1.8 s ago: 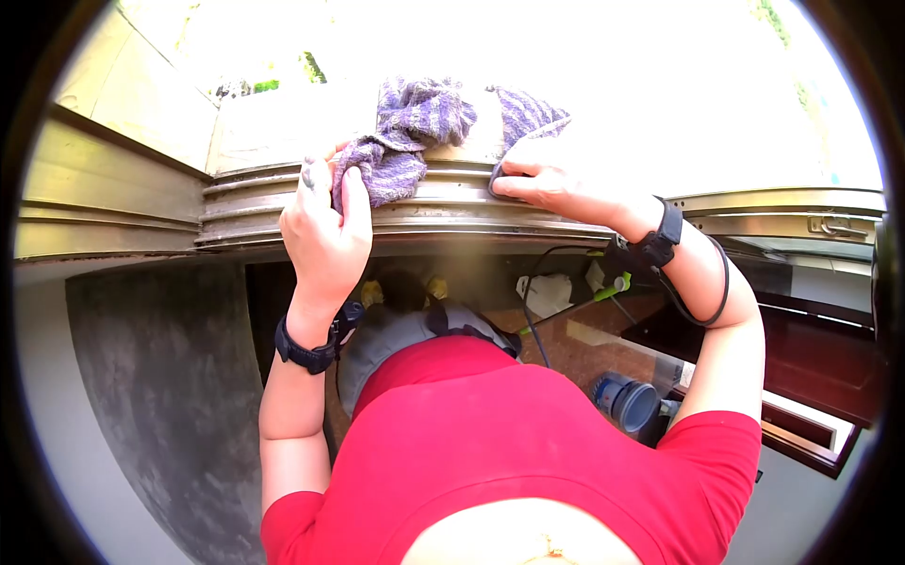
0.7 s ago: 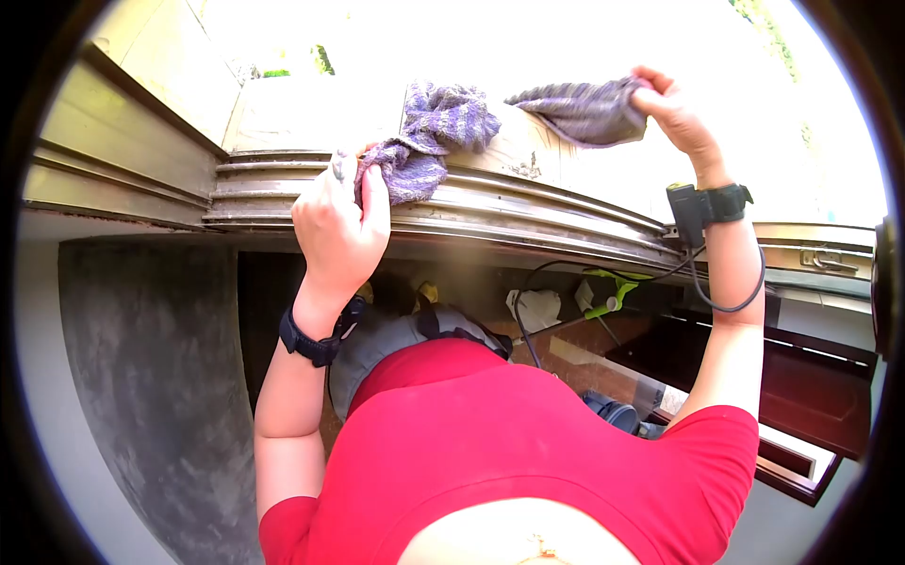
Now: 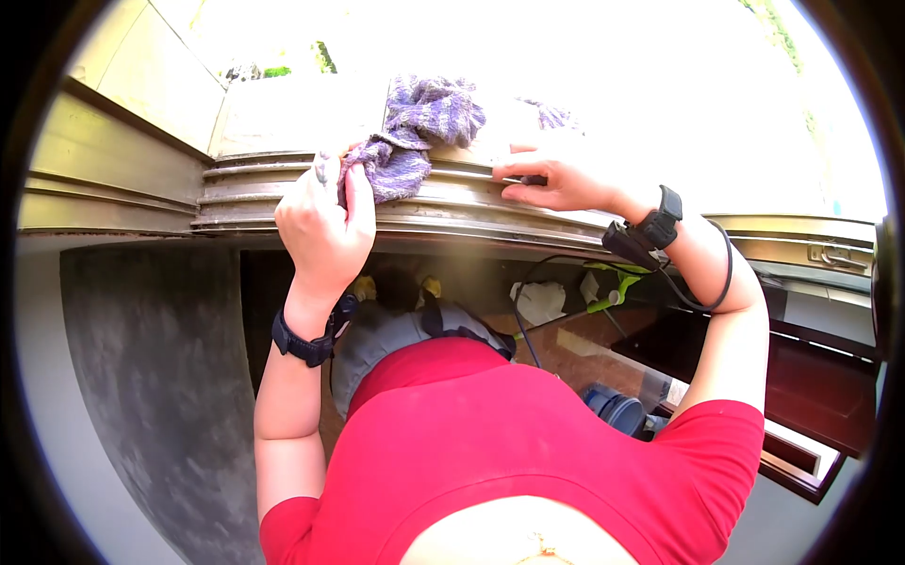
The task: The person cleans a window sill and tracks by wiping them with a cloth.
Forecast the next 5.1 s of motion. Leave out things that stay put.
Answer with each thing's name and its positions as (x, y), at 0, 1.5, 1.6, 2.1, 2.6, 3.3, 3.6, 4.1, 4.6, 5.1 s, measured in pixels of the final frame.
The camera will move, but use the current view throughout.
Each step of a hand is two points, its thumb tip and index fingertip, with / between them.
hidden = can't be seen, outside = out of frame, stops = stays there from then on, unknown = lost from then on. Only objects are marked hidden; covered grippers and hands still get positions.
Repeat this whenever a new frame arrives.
purple striped towel: (438, 117) (448, 115) (449, 113) (451, 114) (453, 114) (451, 112) (467, 124) (539, 202) (495, 150) (506, 146)
left hand: (353, 165)/(357, 138) (363, 166)/(370, 140) (363, 167)/(369, 140) (361, 166)/(367, 143) (362, 165)/(368, 143) (351, 167)/(362, 151) (214, 102)/(231, 68) unknown
right hand: (508, 189)/(492, 180) (517, 199)/(501, 191) (513, 198)/(496, 189) (587, 64)/(580, 49) (541, 198)/(528, 195) (688, 32)/(679, 27) unknown

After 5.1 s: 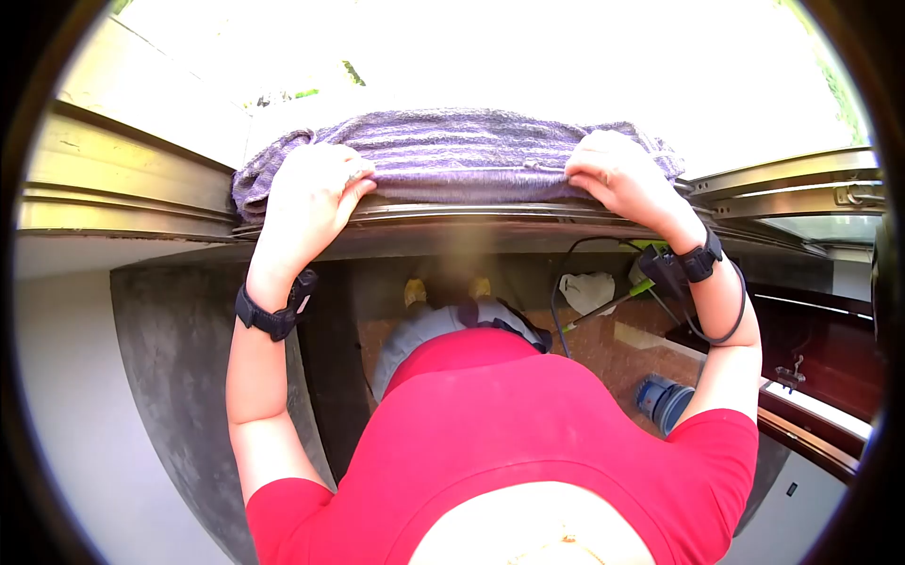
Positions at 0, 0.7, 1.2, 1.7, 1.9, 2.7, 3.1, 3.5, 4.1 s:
purple striped towel: (460, 155) (443, 165) (396, 168) (404, 163) (441, 158) (431, 171) (307, 203) (353, 222) (351, 223)
left hand: (368, 184)/(365, 165) (363, 214)/(371, 197) (381, 235)/(365, 209) (354, 212)/(342, 216) (344, 219)/(326, 216) (386, 224)/(364, 229) (377, 292)/(362, 265) (310, 345)/(301, 336) (315, 347)/(308, 339)
right hand: (575, 183)/(572, 168) (566, 213)/(552, 199) (502, 252)/(492, 197) (438, 267)/(421, 204) (443, 278)/(421, 210) (518, 227)/(529, 220) (379, 225)/(350, 219) (278, 222)/(262, 219) (273, 220)/(248, 228)

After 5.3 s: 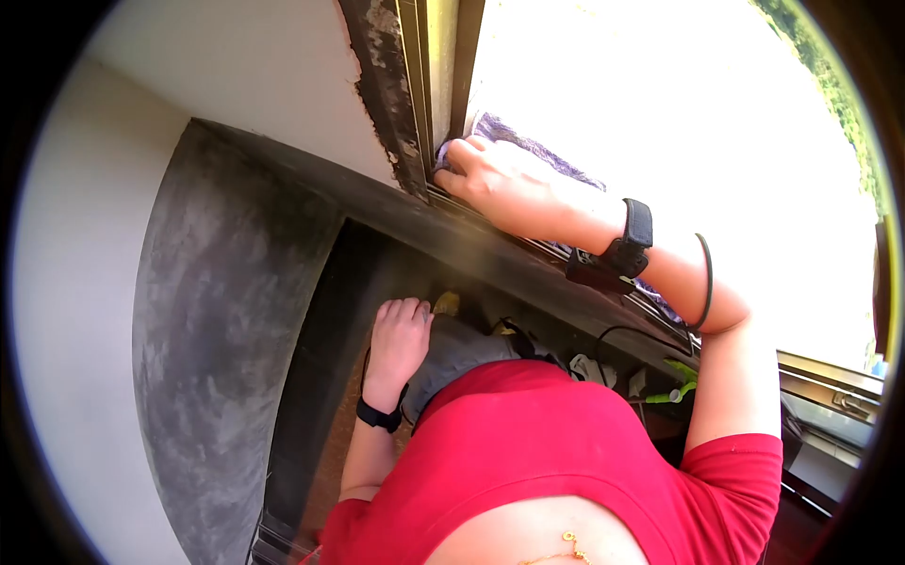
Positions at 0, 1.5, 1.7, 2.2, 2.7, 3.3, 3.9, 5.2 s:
purple striped towel: (544, 155) (560, 172) (564, 172) (556, 164) (569, 168) (560, 169) (577, 239) (591, 260)
left hand: (430, 317)/(427, 308) (420, 333)/(416, 324) (419, 331)/(415, 324) unknown
right hand: (473, 194)/(443, 176) (474, 191)/(454, 179) (469, 189)/(465, 186) (486, 197)/(460, 189) (476, 195)/(448, 175) (496, 212)/(490, 194) (513, 196)/(463, 186) (539, 211)/(499, 200)

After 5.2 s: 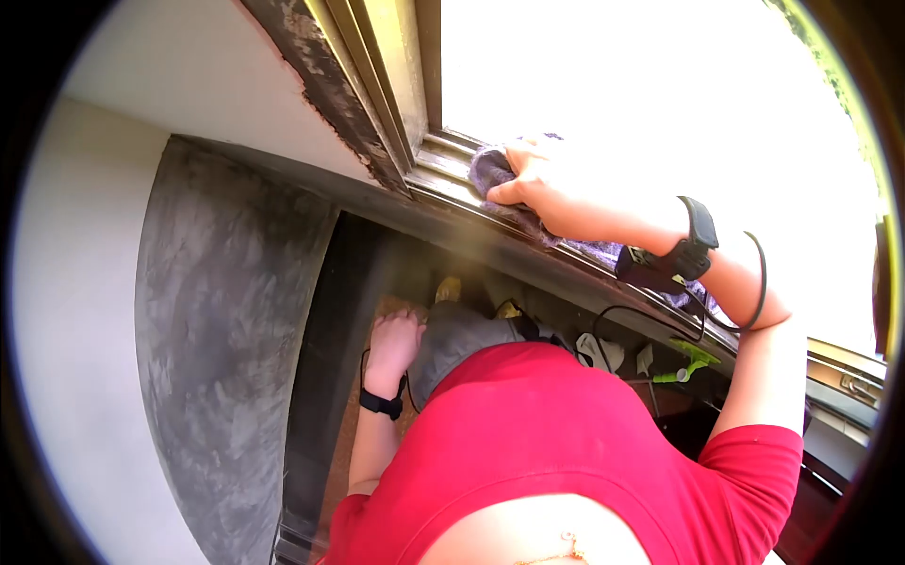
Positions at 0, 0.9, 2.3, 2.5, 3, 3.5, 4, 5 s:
purple striped towel: (583, 247) (561, 172) (543, 231) (584, 260) (590, 187) (571, 250) (680, 261) (606, 216)
left hand: (421, 329)/(413, 322) (426, 327)/(418, 323) (428, 327)/(420, 319) (424, 328)/(418, 318) (414, 328)/(409, 316) (398, 337)/(394, 322) (393, 327)/(389, 314) (397, 330)/(389, 325)
right hand: (525, 199)/(483, 190) (473, 211)/(469, 196) (465, 187)/(478, 174) (524, 215)/(539, 205) (474, 179)/(482, 174) (489, 193)/(506, 179) (567, 219)/(578, 219) (422, 220)/(431, 172)

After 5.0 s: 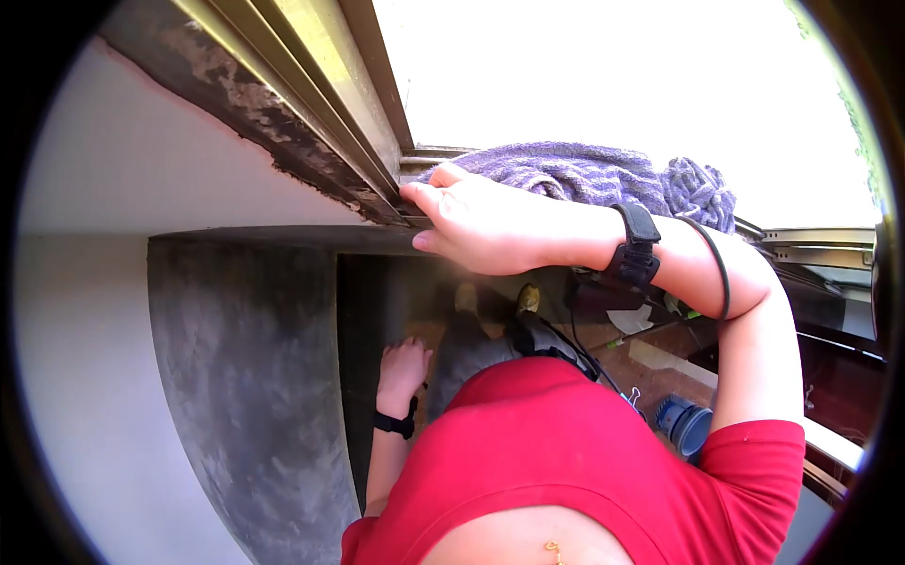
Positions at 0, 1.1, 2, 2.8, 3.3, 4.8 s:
purple striped towel: (594, 179) (602, 190) (593, 174) (622, 181) (606, 169) (691, 200)
left hand: (429, 351)/(420, 350) (435, 339)/(425, 336) (421, 348)/(411, 345) (438, 337)/(428, 330) (430, 345)/(421, 334) (457, 319)/(448, 311)
right hand: (422, 242)/(415, 193) (436, 252)/(448, 170) (430, 215)/(412, 183) (474, 194)/(453, 177) (466, 219)/(425, 200) (628, 236)/(614, 222)

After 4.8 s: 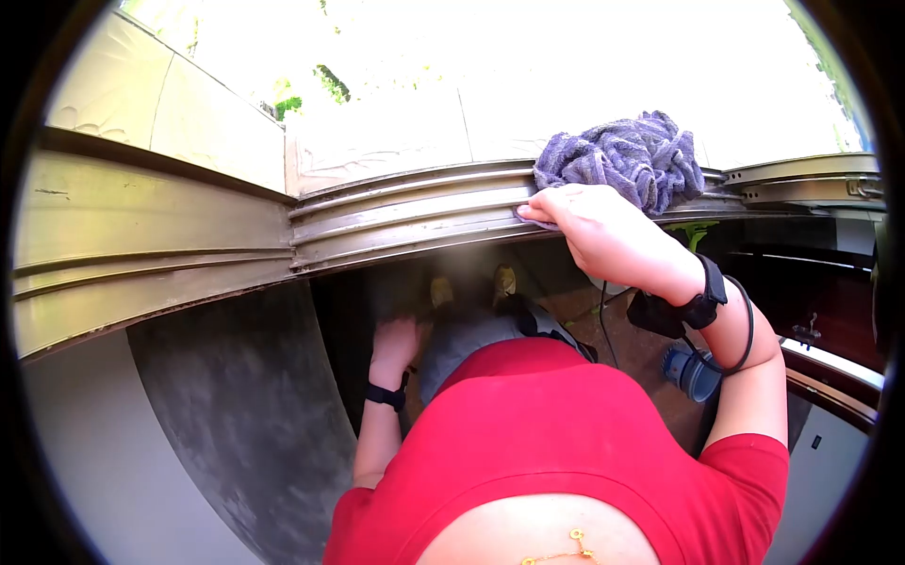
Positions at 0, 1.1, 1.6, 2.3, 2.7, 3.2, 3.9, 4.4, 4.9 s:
purple striped towel: (622, 164) (613, 166) (613, 152) (580, 150) (562, 153) (562, 165) (521, 156) (535, 155) (551, 152)
left hand: (420, 330)/(411, 324) (430, 320)/(417, 315) (417, 323)/(411, 305) (418, 320)/(412, 297) (411, 321)/(405, 300) (409, 323)/(402, 308) (406, 327)/(399, 313) (419, 316)/(410, 302) (411, 326)/(404, 299)
right hand: (553, 224)/(533, 211) (501, 239)/(475, 224) (569, 222)/(531, 204) (535, 218)/(496, 199) (564, 155)/(566, 140) (549, 250)/(554, 223) (470, 249)/(447, 221) (488, 255)/(474, 219) (538, 226)/(522, 210)

